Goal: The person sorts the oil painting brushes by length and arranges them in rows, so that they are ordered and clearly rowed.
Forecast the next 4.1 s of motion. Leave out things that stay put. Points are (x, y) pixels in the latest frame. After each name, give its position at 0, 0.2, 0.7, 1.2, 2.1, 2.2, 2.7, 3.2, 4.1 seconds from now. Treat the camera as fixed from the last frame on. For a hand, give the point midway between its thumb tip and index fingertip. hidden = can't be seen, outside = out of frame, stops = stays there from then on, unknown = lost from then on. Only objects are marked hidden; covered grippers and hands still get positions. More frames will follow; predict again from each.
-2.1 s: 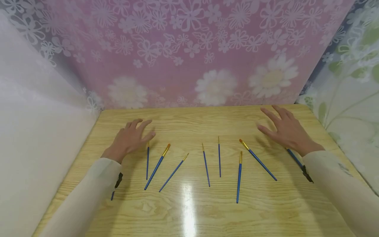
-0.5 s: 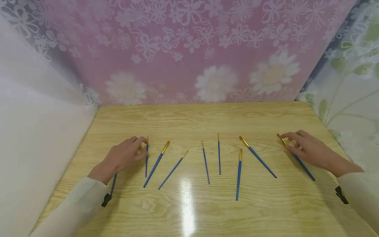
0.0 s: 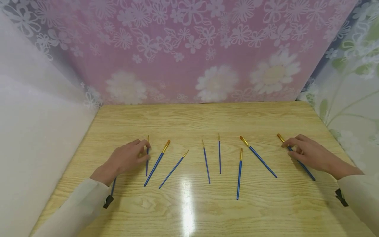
thin blue paintbrush: (147, 156) (145, 156) (147, 152) (147, 149) (145, 129) (144, 129) (138, 128) stops
left hand: (154, 153) (154, 155) (151, 150) (151, 149) (150, 125) (149, 125) (145, 125) (145, 126) (138, 128)

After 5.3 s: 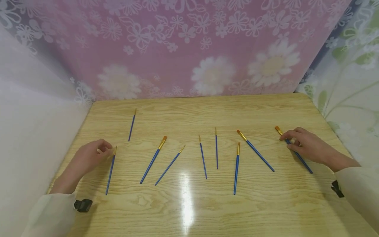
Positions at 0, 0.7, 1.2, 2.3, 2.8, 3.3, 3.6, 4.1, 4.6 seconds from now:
thin blue paintbrush: (111, 170) (111, 170) (109, 166) (114, 153) (121, 142) (131, 132) (137, 125) stops
left hand: (117, 150) (117, 164) (117, 165) (123, 151) (130, 138) (139, 127) (144, 122) stops

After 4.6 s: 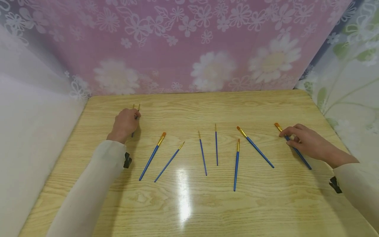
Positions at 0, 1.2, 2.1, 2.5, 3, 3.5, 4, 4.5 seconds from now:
thin blue paintbrush: (169, 162) (169, 162) (169, 162) (169, 162) (171, 161) (172, 162) (167, 153) (162, 136)
left hand: (143, 117) (155, 132) (173, 152) (177, 159) (177, 161) (176, 160) (174, 151) (170, 137)

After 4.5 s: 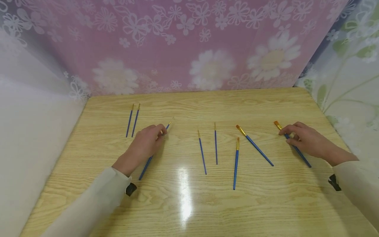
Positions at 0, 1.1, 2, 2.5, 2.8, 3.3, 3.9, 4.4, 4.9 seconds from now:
thin blue paintbrush: (161, 135) (141, 120) stops
thin blue paintbrush: (202, 152) (202, 152) (202, 152) (202, 152) (202, 152) (202, 152) (201, 151) (197, 148) (194, 148)
left hand: (169, 136) (149, 118) (152, 116) (172, 122) (187, 130) (207, 144) (209, 149) (204, 146) (199, 145)

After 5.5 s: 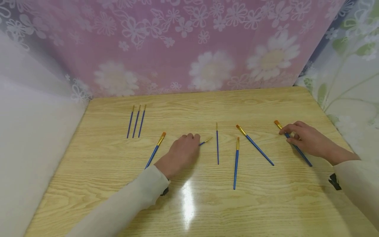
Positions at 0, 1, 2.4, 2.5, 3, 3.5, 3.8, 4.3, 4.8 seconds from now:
thin blue paintbrush: (193, 149) (154, 124) (149, 120) stops
wide flat blue paintbrush: (152, 156) (152, 156) (152, 156) (152, 156) (152, 156) (152, 156) (153, 155) (151, 155) (138, 159)
left hand: (199, 145) (162, 120) (157, 119) (158, 121) (160, 134) (160, 144) (161, 148) (161, 153) (149, 152)

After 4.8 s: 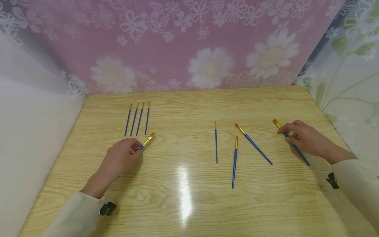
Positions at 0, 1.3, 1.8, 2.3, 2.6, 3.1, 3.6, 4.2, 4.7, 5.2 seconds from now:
wide flat blue paintbrush: (136, 155) (116, 167) stops
wide flat blue paintbrush: (291, 142) (291, 142) (292, 142) (293, 141) (288, 137) (261, 136) (220, 147) (170, 158) (146, 162) (132, 164)
left hand: (146, 149) (125, 156) (125, 156) (125, 156) (125, 156) (125, 155) (125, 158) (126, 158) (126, 156) (125, 155)
right hand: (285, 136) (284, 136) (287, 133) (290, 137) (285, 133) (259, 131) (217, 143) (170, 151) (146, 155) (132, 157)

